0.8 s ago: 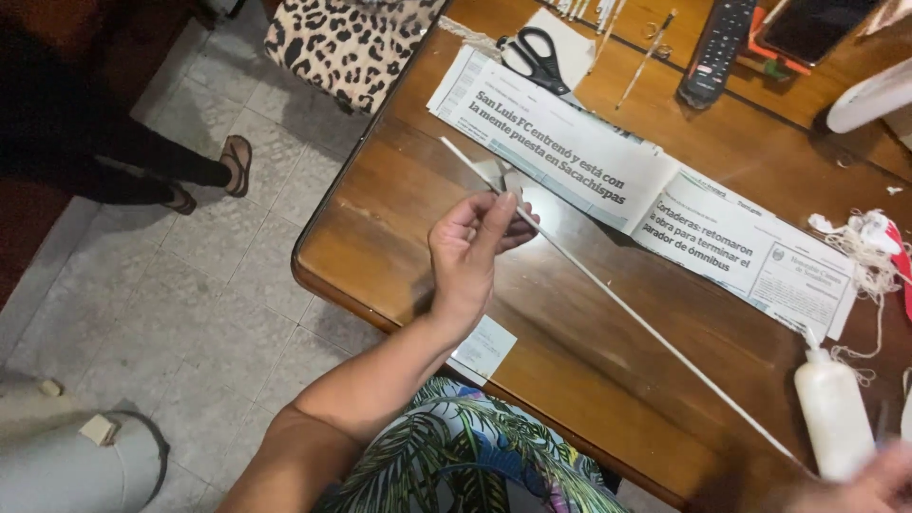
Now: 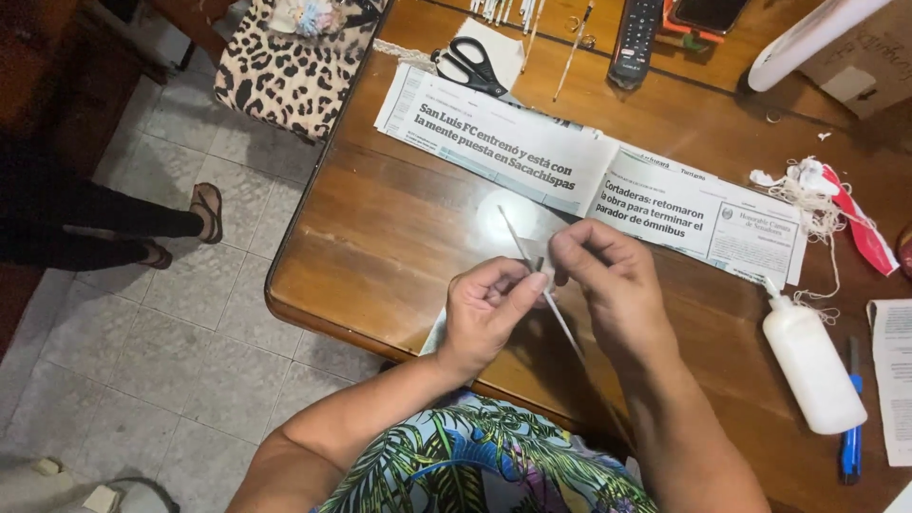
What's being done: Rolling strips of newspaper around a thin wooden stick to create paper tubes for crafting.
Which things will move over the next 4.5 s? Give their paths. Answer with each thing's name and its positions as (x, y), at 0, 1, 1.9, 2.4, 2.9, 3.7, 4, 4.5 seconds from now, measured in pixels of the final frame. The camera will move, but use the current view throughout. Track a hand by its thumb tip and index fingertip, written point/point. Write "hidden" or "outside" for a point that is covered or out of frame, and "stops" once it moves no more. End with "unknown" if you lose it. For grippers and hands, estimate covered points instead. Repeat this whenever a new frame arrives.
thin rolled newspaper tube: (566, 329) (522, 316) (530, 303) (527, 304) (533, 311) stops
white glue bottle: (812, 363) (812, 363) (811, 350) (771, 346) (693, 338) (712, 341) (710, 350) (777, 326)
left hand: (550, 276)/(546, 281) (493, 257)/(494, 262) (507, 253)/(509, 254) (511, 251)/(509, 233) (525, 268)/(514, 219) (522, 269)/(513, 224) (518, 265)/(513, 226) (510, 260)/(506, 217)
right hand: (557, 235)/(554, 247) (490, 138)/(480, 166) (802, 408)/(846, 344) unknown

